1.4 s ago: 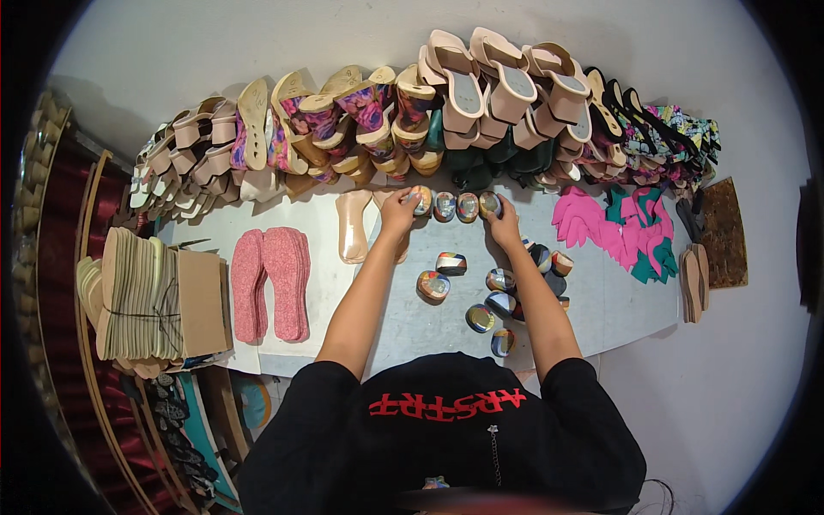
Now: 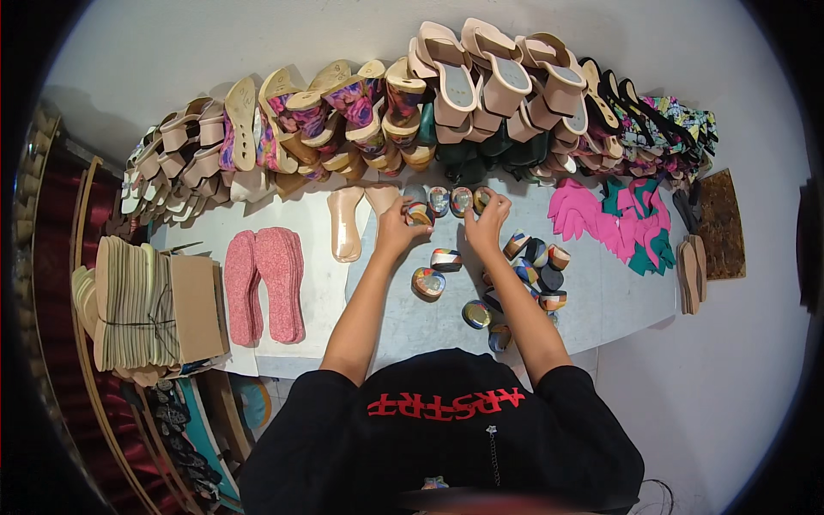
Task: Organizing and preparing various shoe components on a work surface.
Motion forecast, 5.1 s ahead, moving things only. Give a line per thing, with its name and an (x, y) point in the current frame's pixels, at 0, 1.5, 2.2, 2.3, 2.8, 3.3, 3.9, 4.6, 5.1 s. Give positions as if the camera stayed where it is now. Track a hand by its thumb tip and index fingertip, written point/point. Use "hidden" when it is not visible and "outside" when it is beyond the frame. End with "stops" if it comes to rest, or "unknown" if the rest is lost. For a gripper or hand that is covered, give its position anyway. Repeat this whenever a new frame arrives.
multicolored heel block: (417, 215) (415, 197) (419, 197) (416, 197) hidden hidden (414, 199) stops
multicolored heel block: hidden hidden hidden hidden hidden hidden hidden (568, 249) (514, 201)
left hand: (429, 231)/(411, 203) (410, 214)/(414, 180) (416, 217)/(413, 180) (417, 217)/(412, 181) (438, 217)/(439, 186) (449, 221)/(447, 192) (471, 234)/(464, 211) (530, 268)/(539, 244) (519, 258)/(519, 239)
right hand: (471, 210)/(489, 190) (494, 210)/(489, 187) (480, 213)/(489, 183) (477, 220)/(486, 184) (464, 223)/(470, 189) (477, 216)/(489, 184) (540, 235)/(547, 213) (570, 250)/(569, 241) (510, 217)/(522, 197)

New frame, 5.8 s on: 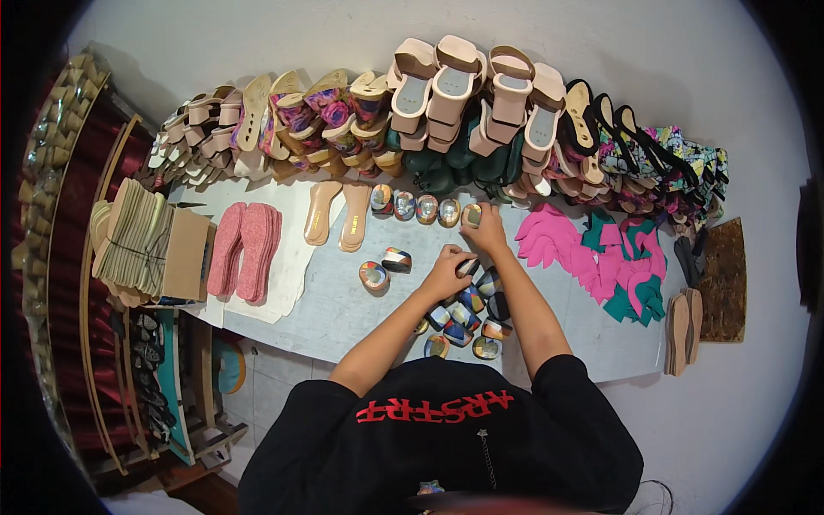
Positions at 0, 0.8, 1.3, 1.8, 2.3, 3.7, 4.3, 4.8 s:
multicolored heel block: hidden hidden hidden hidden (469, 247) hidden hidden (493, 219)
multicolored heel block: hidden hidden (441, 285) (441, 285) (441, 285) (446, 272) (452, 254) (446, 243)
left hand: (468, 280)/(474, 258) (457, 255)/(453, 228) (447, 225)/(454, 199) (448, 227)/(454, 207) (454, 243)/(457, 241) (452, 284)/(446, 259) (454, 250)/(444, 236) (429, 230)/(443, 238)
right hand: (465, 229)/(479, 207) (474, 232)/(472, 199) (466, 233)/(476, 201) (470, 232)/(487, 216) (465, 255)/(475, 232) (470, 237)/(483, 203) (473, 229)/(488, 206) (436, 261)/(453, 225)

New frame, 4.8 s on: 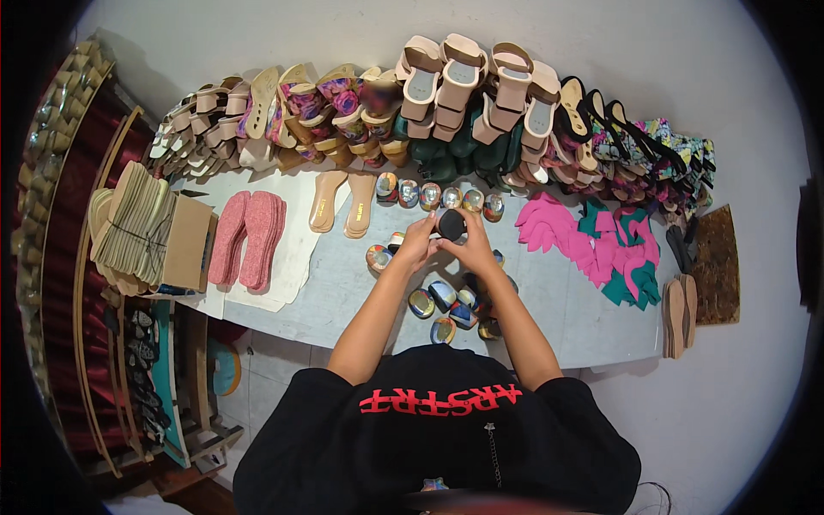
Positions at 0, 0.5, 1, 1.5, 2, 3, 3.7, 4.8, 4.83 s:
multicolored heel block: (451, 225) (487, 236) (519, 220) (513, 210) (527, 208) (392, 223) (386, 213) stops
multicolored heel block: (397, 242) (397, 242) (397, 242) (397, 242) (397, 242) (397, 242) (408, 269) (412, 222) (411, 221)
left hand: (433, 215)/(447, 224) (484, 252)/(485, 217) (484, 249)/(485, 226) (482, 255)/(483, 241) (411, 257)/(410, 237) (388, 246)/(386, 232) (392, 238)/(386, 217) (398, 237)/(392, 209) (398, 237)/(392, 209)
right hand: (441, 244)/(457, 210) (482, 247)/(495, 224) (507, 225)/(526, 218) (507, 209)/(518, 202) (519, 208)/(535, 199) (399, 237)/(406, 205) (413, 272)/(420, 256) (409, 238)/(432, 214) (409, 237)/(432, 213)

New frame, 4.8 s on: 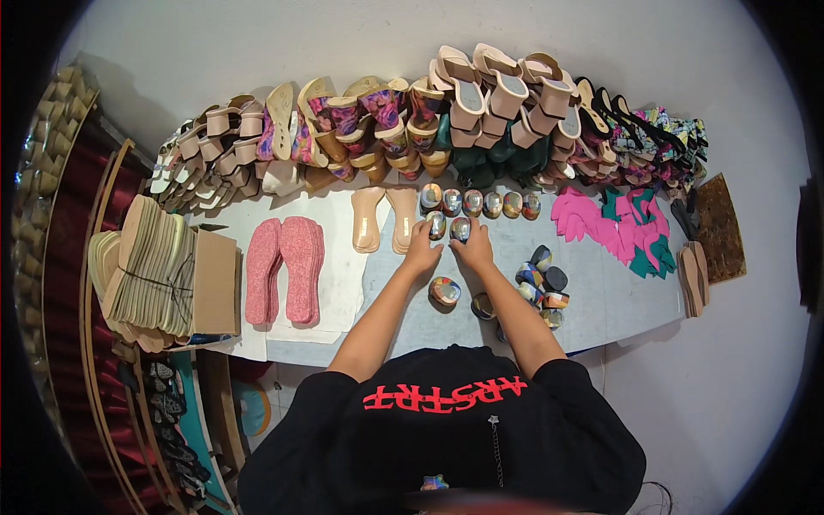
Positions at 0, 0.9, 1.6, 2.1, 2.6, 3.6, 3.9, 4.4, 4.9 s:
multicolored heel block: (444, 292) (443, 286) (446, 286) (441, 262) (444, 254) (498, 228) stops
multicolored heel block: hidden hidden (481, 244) (485, 229) (480, 227) stops
multicolored heel block: (539, 257) (539, 257) (539, 257) (539, 257) (539, 257) (539, 257) (536, 249) (531, 236) (526, 252)
left hand: (440, 247)/(430, 220) (435, 263)/(438, 266) (445, 303)/(451, 276) (445, 267)/(438, 253) (450, 270)/(441, 242) (481, 281)/(481, 248) (488, 288)/(488, 263) (517, 274)/(514, 257) (522, 265)/(509, 241)
right hand: (454, 245)/(471, 219) (440, 296)/(449, 271) (491, 249)/(482, 233) (478, 240)/(496, 220) (480, 234)/(491, 216) (492, 239)/(510, 222) (515, 231)/(532, 216) (535, 248)/(534, 233) (527, 256)/(523, 241)

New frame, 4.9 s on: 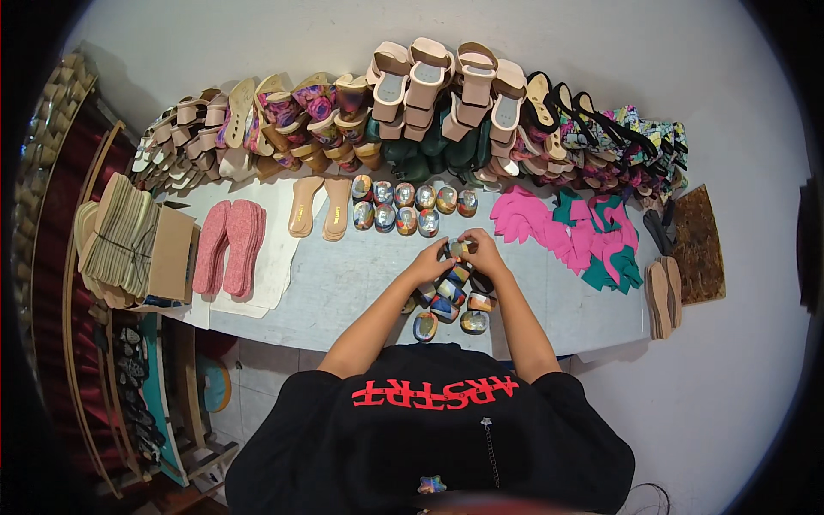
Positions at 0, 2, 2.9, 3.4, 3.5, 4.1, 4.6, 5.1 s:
multicolored heel block: (458, 250) (453, 224) (453, 224) (453, 224) (453, 224) (453, 224) (454, 224) (382, 210)
multicolored heel block: hidden (481, 238) (476, 227) (371, 203) (364, 211) stops
left hand: (454, 263)/(446, 238) (445, 252)/(445, 249) (404, 234)/(404, 228) (365, 227)/(355, 211) (362, 225)/(352, 212) (365, 226)/(355, 213) (365, 226)/(352, 214) (373, 240)/(358, 232)
right hand: (463, 255)/(460, 239) (472, 239)/(483, 229) (466, 237)/(485, 215) (374, 224)/(377, 191) (367, 229)/(369, 198) (408, 210)/(407, 189) (453, 239)/(463, 212) (385, 226)/(390, 197)

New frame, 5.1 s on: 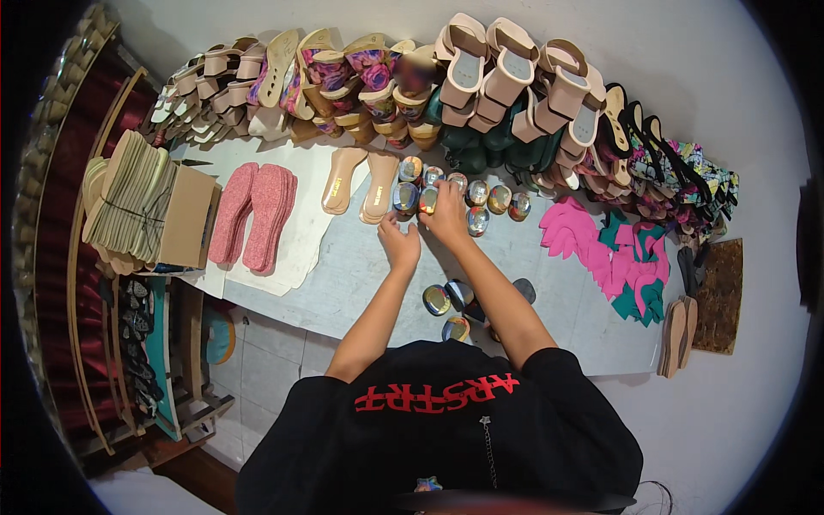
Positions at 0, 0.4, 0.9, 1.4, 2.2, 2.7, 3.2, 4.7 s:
multicolored heel block: (498, 198) (498, 198) (498, 198) (498, 198) (501, 197) (454, 182) stops
multicolored heel block: (519, 206) (517, 203) (490, 185) (433, 174) stops
multicolored heel block: (436, 300) (436, 300) (436, 300) (436, 300) (436, 300) (436, 300) (436, 300) (414, 254)
multicolored heel block: (458, 294) (458, 294) (458, 294) (458, 294) (458, 294) (458, 294) (458, 294) (456, 216)
left hand: (410, 225)/(395, 214) (425, 229)/(422, 219) (432, 227)/(429, 213) (437, 222)/(425, 191) (442, 217)/(437, 184) (440, 223)/(435, 187) (440, 215)/(434, 183) (427, 271)/(417, 250)
right hand: (427, 216)/(438, 186) (512, 217)/(526, 192) (481, 199)/(501, 171) (439, 187)/(436, 160) (499, 213)/(507, 183) (456, 203)/(457, 168) (479, 228)/(483, 207) (457, 233)/(462, 211)

